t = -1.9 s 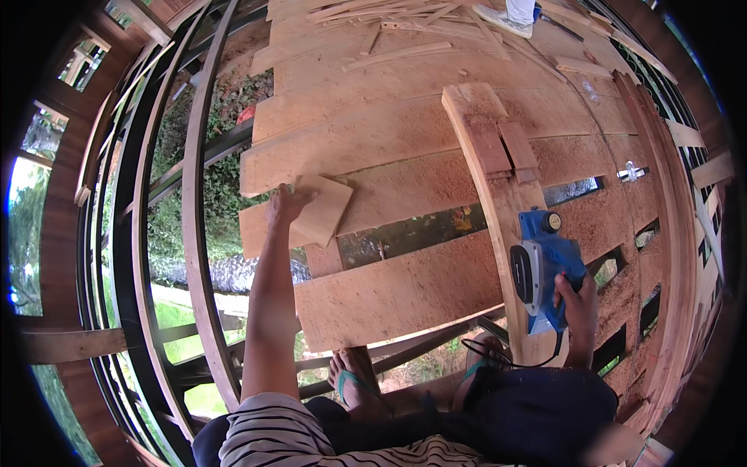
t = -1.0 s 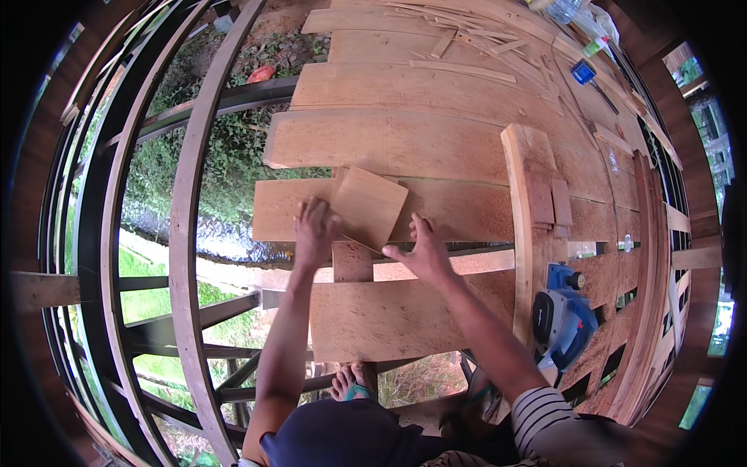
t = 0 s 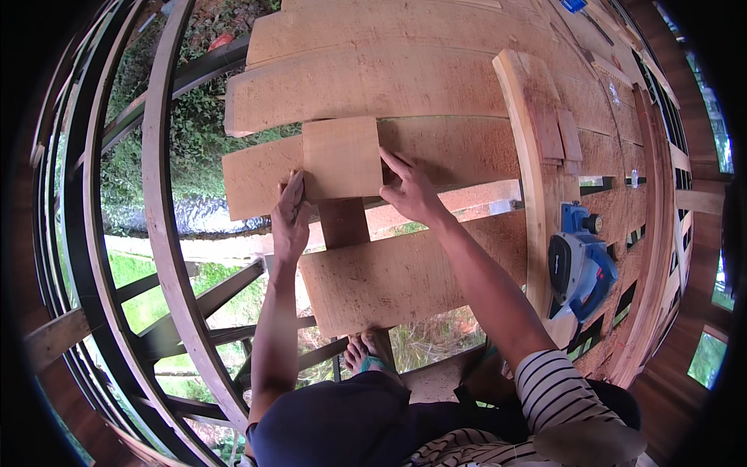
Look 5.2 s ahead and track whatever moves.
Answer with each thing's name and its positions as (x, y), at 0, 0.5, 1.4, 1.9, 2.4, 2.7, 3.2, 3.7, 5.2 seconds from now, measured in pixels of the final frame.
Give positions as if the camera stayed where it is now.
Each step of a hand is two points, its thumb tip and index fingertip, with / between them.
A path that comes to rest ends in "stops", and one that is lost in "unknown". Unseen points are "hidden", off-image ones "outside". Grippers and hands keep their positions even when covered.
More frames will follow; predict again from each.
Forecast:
square light wooden boards: (342, 158) (342, 157) (342, 157) (342, 204) (338, 213) (340, 215) (341, 216) (304, 226) (330, 215)
left hand: (304, 207)/(300, 174) (310, 210)/(301, 173) (319, 167)/(307, 165) (317, 232)/(294, 203) (314, 238)/(282, 194) (319, 246)/(277, 200) (317, 245)/(272, 201) (272, 249)/(240, 211) (291, 241)/(271, 203)
right hand: (379, 190)/(384, 148) (381, 184)/(381, 145) (378, 186)/(383, 145) (390, 222)/(400, 187) (391, 239)/(397, 207) (394, 235)/(398, 207) (397, 231)/(398, 198) (368, 252)/(368, 217) (380, 216)/(374, 188)

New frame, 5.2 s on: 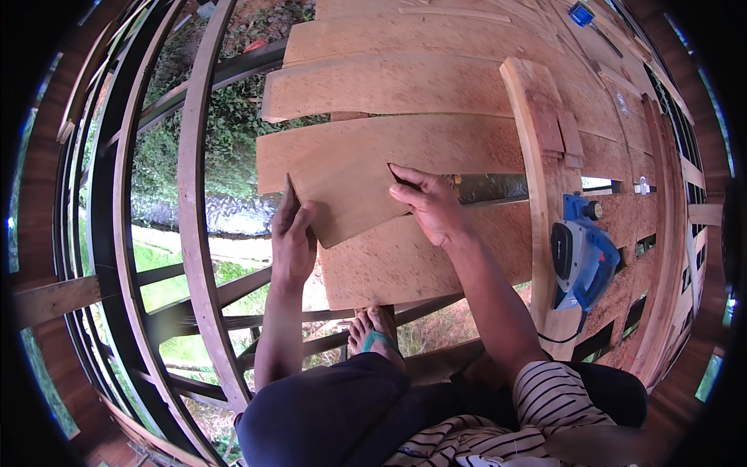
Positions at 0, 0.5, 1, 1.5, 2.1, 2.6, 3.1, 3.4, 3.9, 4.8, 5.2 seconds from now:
square light wooden boards: (347, 187) (340, 189) (299, 208) hidden hidden (679, 228) hidden hidden hidden hidden hidden
left hand: (310, 203)/(297, 174) (307, 212)/(299, 183) (296, 204)/(289, 193) (378, 158)/(335, 134) (343, 414)/(353, 304) (723, 287)/(650, 164) unknown
right hand: (391, 189)/(387, 169) (374, 206)/(374, 184) (347, 205)/(349, 183) (508, 211)/(501, 198) (585, 464)/(585, 462) outside outside outside outside (660, 382)/(658, 372) (696, 340)/(693, 327)

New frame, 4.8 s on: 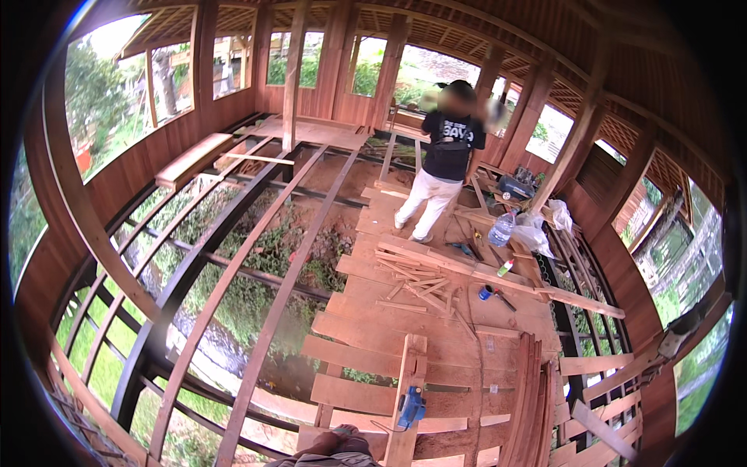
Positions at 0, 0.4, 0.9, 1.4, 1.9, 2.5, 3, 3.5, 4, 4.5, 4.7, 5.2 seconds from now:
left hand: (343, 437)/(331, 436) (347, 432)/(333, 433) (342, 438)/(332, 438) (328, 429)/(322, 422) (373, 424)/(378, 418) outside outside unknown
right hand: (450, 456)/(448, 452) (468, 436)/(465, 432) (468, 445)/(468, 437) outside outside outside outside unknown

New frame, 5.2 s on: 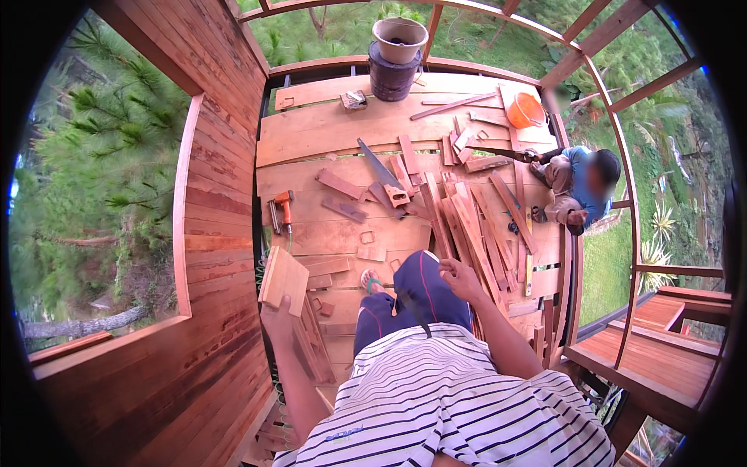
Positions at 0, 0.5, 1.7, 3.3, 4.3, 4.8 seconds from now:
square light wooden boards: (284, 280) (324, 384) (386, 407) hidden outside (304, 428)
left hand: (290, 298)/(278, 289) (339, 377)/(326, 375) (389, 410)/(388, 409) (276, 324)/(259, 334) unknown
right hand: (441, 277)/(442, 266) (417, 233)/(414, 227) (327, 231)/(324, 231) (442, 280)/(445, 283) (342, 185)/(342, 183) (400, 176)/(403, 181)

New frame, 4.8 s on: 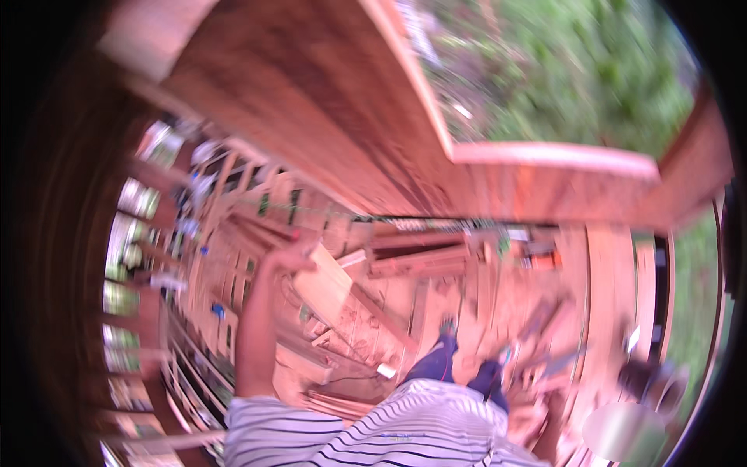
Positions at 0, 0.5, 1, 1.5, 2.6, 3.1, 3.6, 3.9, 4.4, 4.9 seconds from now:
square light wooden boards: (323, 284) (409, 366) (457, 314) (448, 304) (453, 305) (451, 299) (436, 291) (439, 302) (457, 320) (483, 302)
long tan wood offcuts: (478, 288) (478, 288) (478, 288) (475, 286) (481, 305) (471, 399) (447, 389) (452, 378) (452, 378) hidden
left hand: (307, 275)/(308, 244) (410, 350)/(416, 335) (453, 310)/(441, 294) (444, 300)/(436, 282) (448, 315)/(445, 291) (445, 311)/(443, 288) (436, 287)/(417, 270) (438, 298)/(421, 279) (448, 320)/(448, 299) (479, 296)/(480, 290)
right hand: (550, 386)/(545, 388) (437, 411)/(439, 410) (441, 379)/(443, 379) (466, 314)/(478, 294) (485, 320)/(489, 316) (456, 402)/(457, 399) (449, 399)/(447, 395) (449, 381)/(448, 381) (499, 334)/(503, 329) (507, 352)/(510, 347)

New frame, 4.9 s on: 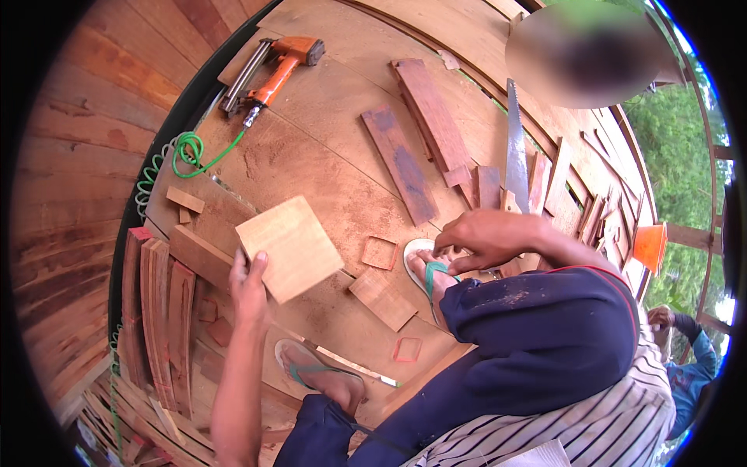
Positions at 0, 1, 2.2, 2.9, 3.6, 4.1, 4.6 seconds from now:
square light wooden boards: (289, 249) (305, 193) (312, 191) stops
reddish wooden plank: (432, 117) (425, 103) (451, 116) (431, 125) (451, 117) (462, 117) (462, 117)
dark reddish wooden plank: hidden hidden (439, 117) (414, 126) (413, 130) (406, 117) (403, 115)
orange-brown wooden plank: hidden hidden (418, 111) (407, 122) (408, 103) stops
left hand: (265, 253)/(258, 237) (312, 217)/(274, 210) (327, 232)/(283, 209) (320, 237)/(283, 212) stops
right hand: (453, 268)/(442, 250) (424, 151)/(451, 111) (446, 136)/(447, 124) (433, 154)/(447, 132) (445, 140)/(466, 124) (409, 144)/(426, 109) (411, 147)/(429, 107)

